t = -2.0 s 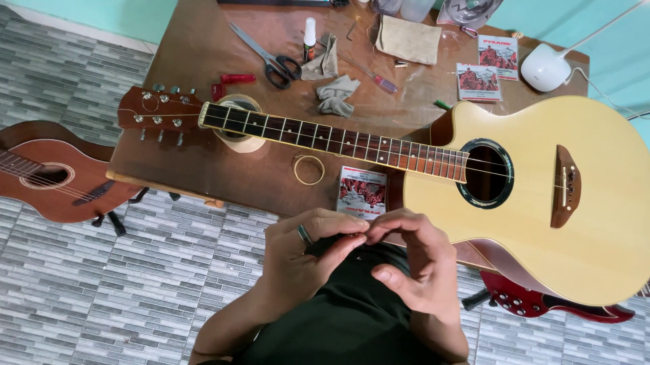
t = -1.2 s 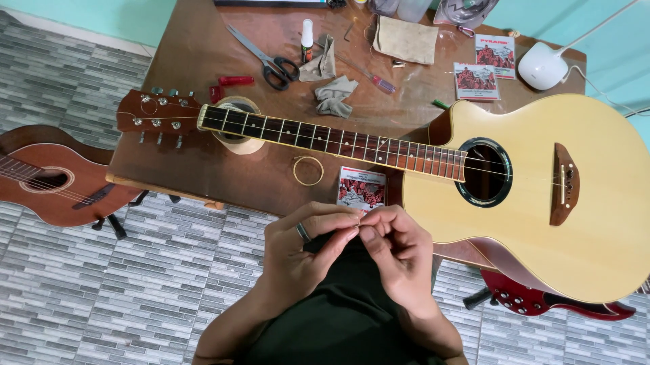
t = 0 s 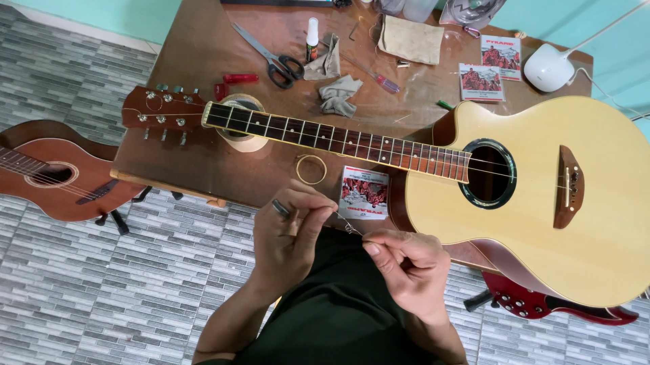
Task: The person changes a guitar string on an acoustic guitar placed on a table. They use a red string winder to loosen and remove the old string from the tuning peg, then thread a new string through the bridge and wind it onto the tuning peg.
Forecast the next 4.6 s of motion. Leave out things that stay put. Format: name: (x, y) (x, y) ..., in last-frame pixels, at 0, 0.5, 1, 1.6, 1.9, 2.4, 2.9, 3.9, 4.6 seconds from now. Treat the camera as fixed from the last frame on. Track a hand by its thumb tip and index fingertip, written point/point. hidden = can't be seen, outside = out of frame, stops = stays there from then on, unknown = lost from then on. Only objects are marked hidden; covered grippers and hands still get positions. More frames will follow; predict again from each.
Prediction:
thin metal guitar string: (349, 228) (371, 234) (375, 229) (368, 229) (369, 230) (373, 224) (374, 222) (373, 229) (377, 229)
left hand: (325, 207)/(325, 209) (337, 219)/(333, 222) (371, 236)/(371, 230) (363, 234)/(355, 237) (365, 237)/(360, 232) (375, 233)/(358, 208) (364, 231)/(348, 210) (370, 228)/(366, 215) (370, 235)/(364, 232)
right hand: (366, 245)/(365, 238) (379, 237)/(379, 231) (380, 235)/(383, 223) (372, 234)/(374, 231) (378, 234)/(375, 230) (381, 219)/(377, 219) (390, 219)/(386, 217) (381, 227)/(379, 229) (385, 233)/(386, 233)

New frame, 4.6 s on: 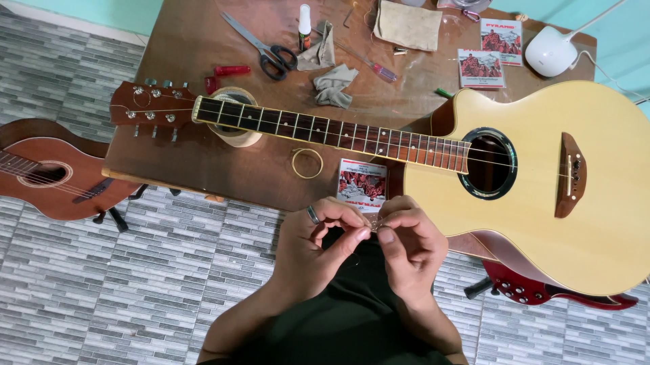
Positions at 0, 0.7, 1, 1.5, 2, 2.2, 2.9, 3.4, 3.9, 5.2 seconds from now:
left hand: (366, 232)/(361, 229) (365, 228)/(352, 226) (363, 226)/(350, 223) (364, 226)/(361, 220) (363, 224)/(355, 216) (364, 224)/(358, 215) (366, 233)/(367, 222) (367, 236)/(366, 227) (364, 232)/(364, 225) (370, 231)/(369, 228)
right hand: (383, 229)/(383, 229) (372, 225)/(374, 220) (370, 229)/(373, 224) (368, 238)/(374, 228) (371, 232)/(375, 228) (374, 230)/(379, 227) (371, 226)/(377, 224) (369, 230)/(373, 226) (368, 231)/(373, 230) (386, 221)/(382, 222)

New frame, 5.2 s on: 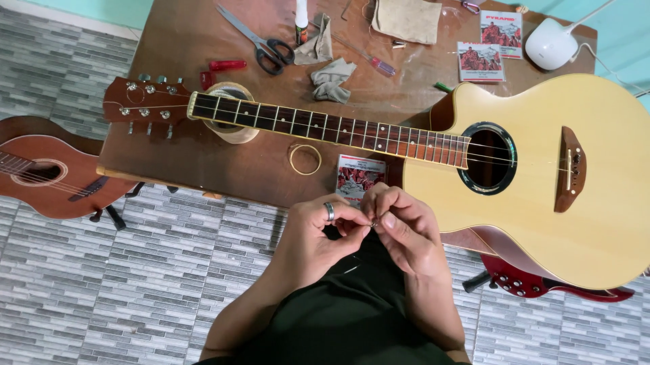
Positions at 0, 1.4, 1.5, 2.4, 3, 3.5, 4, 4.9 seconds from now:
thin metal guitar string: (374, 223) (384, 214) (380, 212) (383, 214) (386, 226) (377, 216) (373, 218) (383, 216)
left hand: (368, 229)/(367, 225) (372, 226)/(374, 214) (380, 230)/(379, 207) (377, 220)/(377, 206) (378, 219)/(376, 216) (373, 217)/(370, 215) (366, 211)/(372, 210) (375, 217)/(373, 208)
right hand: (384, 218)/(381, 219) (406, 213)/(407, 206) (400, 212)/(404, 204) (402, 220)/(405, 209) (400, 225)/(403, 211) (390, 213)/(389, 196) (376, 218)/(374, 209) (389, 215)/(386, 215)

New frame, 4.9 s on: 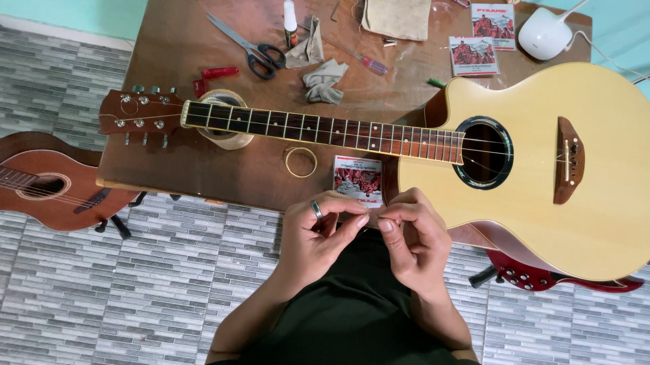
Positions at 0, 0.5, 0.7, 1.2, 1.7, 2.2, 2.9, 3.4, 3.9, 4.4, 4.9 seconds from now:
thin metal guitar string: (374, 216) (365, 214) (371, 216) (371, 220) (368, 223) (370, 222) (368, 230) (370, 227) (364, 218) (362, 213) (371, 212)
left hand: (367, 218)/(364, 209) (360, 211)/(365, 209) (361, 214)/(363, 213) (366, 219)/(369, 217) (365, 224)/(367, 219) (367, 224)/(368, 215) (370, 244)/(370, 222) (369, 232)/(370, 220) (361, 223)/(366, 211) (356, 212)/(363, 199) (360, 215)/(365, 202)
right hand: (380, 215)/(377, 215) (374, 217)/(368, 213) (380, 216)/(380, 218) (375, 221)/(377, 223) (375, 224)/(376, 227) (376, 222)/(378, 224) (376, 234)/(383, 230) (374, 234)/(381, 227) (377, 234)/(367, 219) (358, 222)/(361, 215) (389, 210)/(396, 205)

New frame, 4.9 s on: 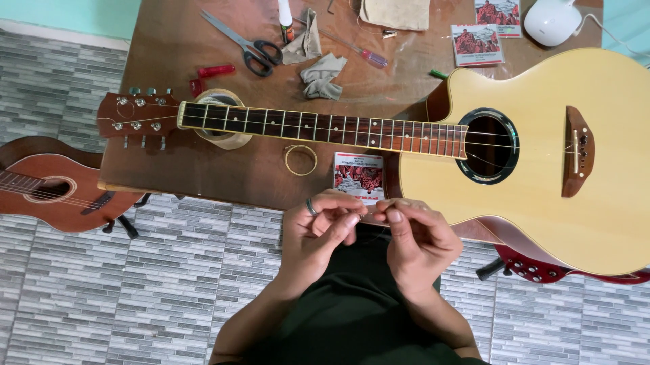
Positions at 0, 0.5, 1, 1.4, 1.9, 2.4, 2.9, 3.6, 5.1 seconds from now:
thin metal guitar string: (369, 213) (360, 212) (356, 211) (355, 212) (360, 213) (362, 228) (362, 218) (359, 213) (362, 206)
left hand: (358, 217)/(362, 203) (357, 218)/(357, 207) (351, 215)/(353, 202) (349, 213)/(352, 200) (356, 216)/(353, 205) (359, 234)/(356, 225) (359, 224)/(355, 214) (358, 216)/(357, 207) (362, 214)/(362, 200)
right hand: (388, 210)/(394, 205) (360, 223)/(366, 211) (359, 213)/(358, 212) (367, 210)/(364, 210) (364, 213)/(362, 213) (366, 229)/(365, 224) (368, 217)/(368, 215) (362, 226)/(362, 204) (366, 208)/(369, 206)

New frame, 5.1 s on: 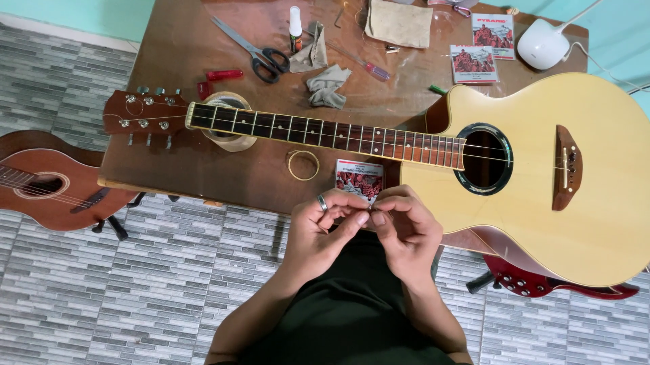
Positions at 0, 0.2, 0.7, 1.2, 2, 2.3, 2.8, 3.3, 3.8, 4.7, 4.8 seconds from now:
thin metal guitar string: (370, 209) (364, 207) (363, 213) (367, 214) (375, 222) (376, 215) (374, 216) (376, 226) (372, 224) (376, 212) (377, 211)
left hand: (370, 216)/(370, 203) (361, 208)/(361, 204) (353, 206)/(360, 206) (362, 219)/(367, 207) (370, 232)/(370, 217) (374, 221)/(371, 214) (374, 217)/(367, 213) (374, 229)/(378, 219) (366, 231)/(371, 221) (368, 220)/(372, 209) (368, 220)/(373, 208)
right hand: (373, 210)/(375, 209) (366, 214)/(368, 208) (363, 219)/(366, 214) (371, 215)/(367, 217) (382, 219)/(383, 221) (381, 217)/(382, 220) (376, 219)/(378, 221) (378, 222)/(378, 224) (374, 229)/(376, 226) (376, 220)/(379, 213) (378, 216)/(380, 212)

